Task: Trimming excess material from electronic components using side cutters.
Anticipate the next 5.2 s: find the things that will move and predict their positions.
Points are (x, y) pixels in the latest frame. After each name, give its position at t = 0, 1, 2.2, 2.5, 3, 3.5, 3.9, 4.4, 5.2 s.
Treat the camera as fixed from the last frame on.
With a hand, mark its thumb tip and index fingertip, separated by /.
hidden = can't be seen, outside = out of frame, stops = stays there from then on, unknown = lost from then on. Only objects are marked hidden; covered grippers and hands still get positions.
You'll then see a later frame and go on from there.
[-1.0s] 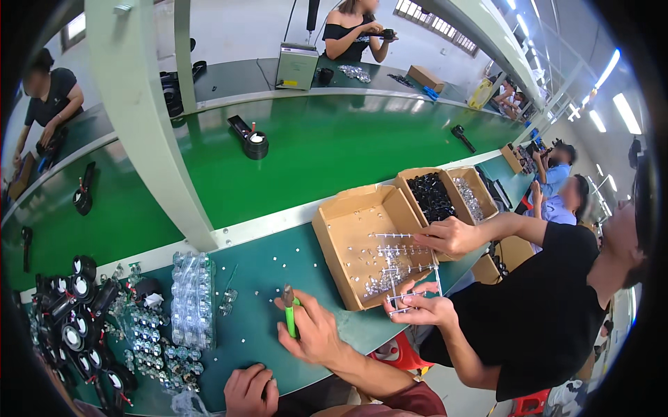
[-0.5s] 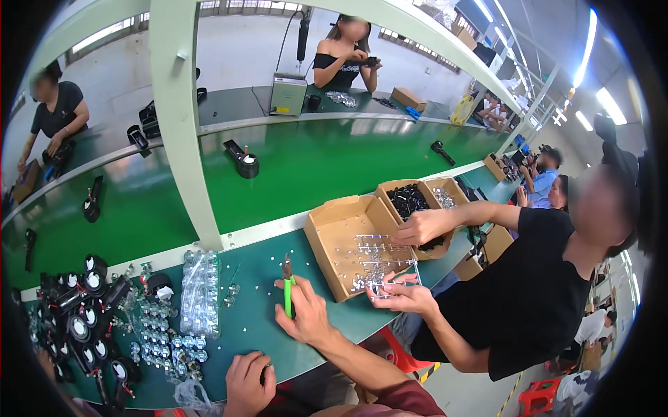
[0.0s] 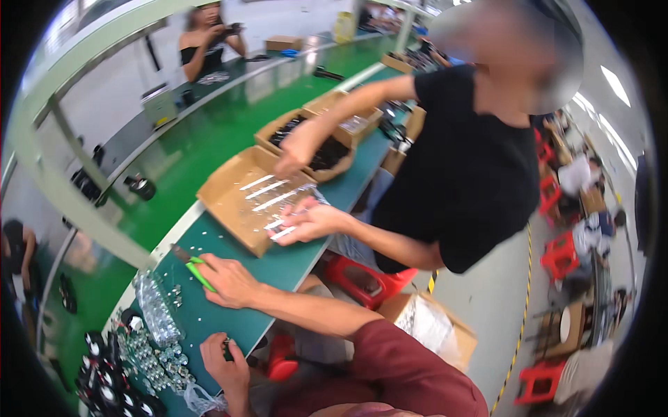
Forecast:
green-handled side cutters: (193, 268) (203, 277) (188, 326) (177, 320) (182, 300) (180, 299) (184, 315) (224, 335) hidden
small electronic components: (228, 349) (205, 352) outside hidden hidden hidden hidden hidden hidden
left hand: (229, 345)/(224, 337) (208, 345)/(203, 341) outside unknown
right hand: (208, 289)/(196, 266) (195, 281)/(187, 267) (223, 274)/(207, 259) (226, 281)/(212, 267) (236, 278)/(227, 260) (228, 281)/(223, 257) (225, 286)/(216, 267) (249, 284)/(243, 266) (210, 315)/(203, 307)

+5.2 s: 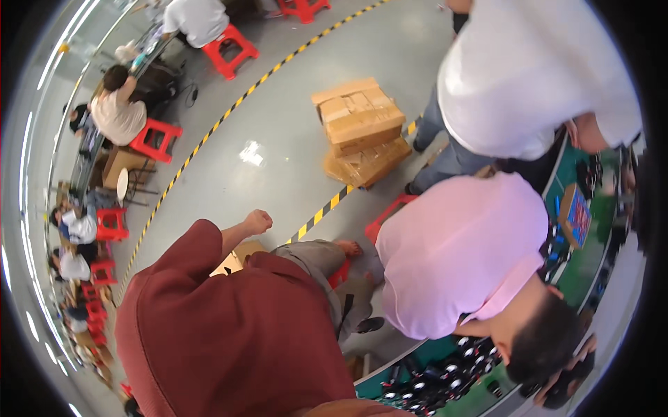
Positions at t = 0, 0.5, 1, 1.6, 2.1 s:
left hand: (271, 224)/(271, 225) (286, 275)/(287, 274) (261, 267)/(263, 268) (255, 237)/(260, 238) (190, 196)/(194, 196)
right hand: (356, 389)/(360, 393) (410, 372)/(414, 373) (429, 261)/(434, 259) (340, 117)/(341, 115) (231, 105)/(232, 105)

